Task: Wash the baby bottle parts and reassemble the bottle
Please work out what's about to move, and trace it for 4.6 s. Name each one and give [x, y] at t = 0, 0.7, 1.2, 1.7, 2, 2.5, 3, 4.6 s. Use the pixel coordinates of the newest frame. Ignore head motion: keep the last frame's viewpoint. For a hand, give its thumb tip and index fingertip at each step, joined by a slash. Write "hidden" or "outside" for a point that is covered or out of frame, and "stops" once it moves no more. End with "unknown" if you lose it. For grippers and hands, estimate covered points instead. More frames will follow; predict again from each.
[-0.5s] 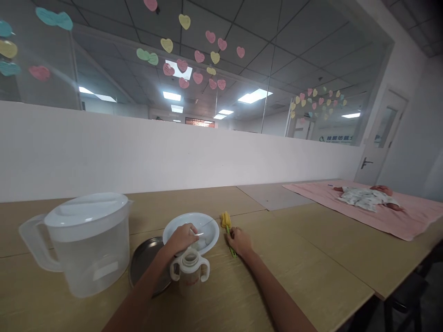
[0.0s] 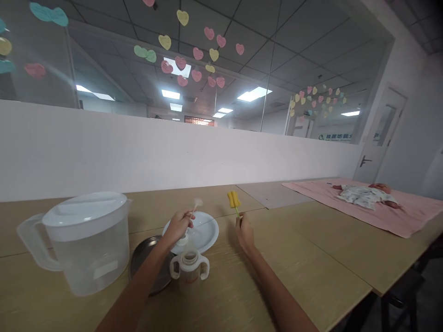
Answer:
yellow sponge bottle brush: [235, 205] [208, 216] [201, 225] [214, 214] [214, 216] [205, 217] [211, 215] [208, 219]
clear bottle nipple with weighted straw: [195, 209] [192, 206] [190, 207] [194, 214] [195, 215] [189, 206] [192, 206] [146, 261]
left hand: [191, 213]/[197, 213] [193, 205]/[192, 214] [188, 200]/[187, 215] [200, 210]/[202, 213] [198, 205]/[200, 219] [188, 196]/[197, 197] [191, 196]/[200, 198] [161, 241]/[152, 244]
right hand: [238, 220]/[237, 218] [217, 232]/[213, 225] [215, 236]/[210, 231] [222, 229]/[219, 223] [221, 232]/[217, 224] [215, 235]/[211, 226] [223, 231]/[219, 222] [222, 234]/[218, 227]

